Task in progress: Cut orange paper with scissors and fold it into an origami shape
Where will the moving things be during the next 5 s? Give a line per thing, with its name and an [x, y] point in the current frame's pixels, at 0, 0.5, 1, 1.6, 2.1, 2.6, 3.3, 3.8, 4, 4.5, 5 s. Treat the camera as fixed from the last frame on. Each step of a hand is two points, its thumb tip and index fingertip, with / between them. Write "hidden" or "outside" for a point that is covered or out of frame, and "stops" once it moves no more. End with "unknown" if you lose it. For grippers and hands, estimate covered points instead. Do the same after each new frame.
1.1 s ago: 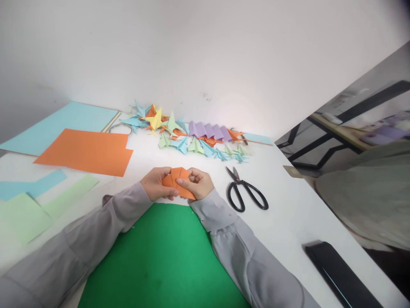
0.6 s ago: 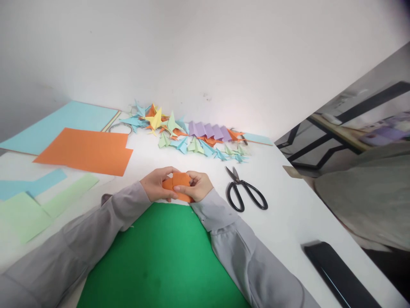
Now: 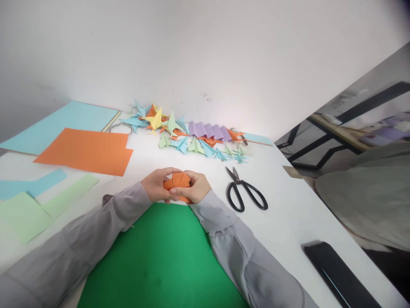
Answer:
left hand: [181, 201]/[183, 174] [180, 202]/[182, 171] [179, 202]/[183, 173] [183, 184]/[180, 183] [180, 189]/[176, 195] [179, 193]/[178, 194] [182, 186]/[174, 186] [183, 193]/[175, 188] [182, 192]/[174, 187] [184, 194]/[175, 187] [180, 175]/[174, 170]
right hand: [171, 190]/[175, 181] [171, 187]/[176, 184] [172, 183]/[180, 186] [176, 177]/[180, 181] [175, 177]/[182, 184] [178, 174]/[184, 182] [178, 173]/[181, 179] [183, 168]/[187, 183] [186, 167]/[188, 183] [187, 166]/[191, 184] [183, 169]/[185, 180]

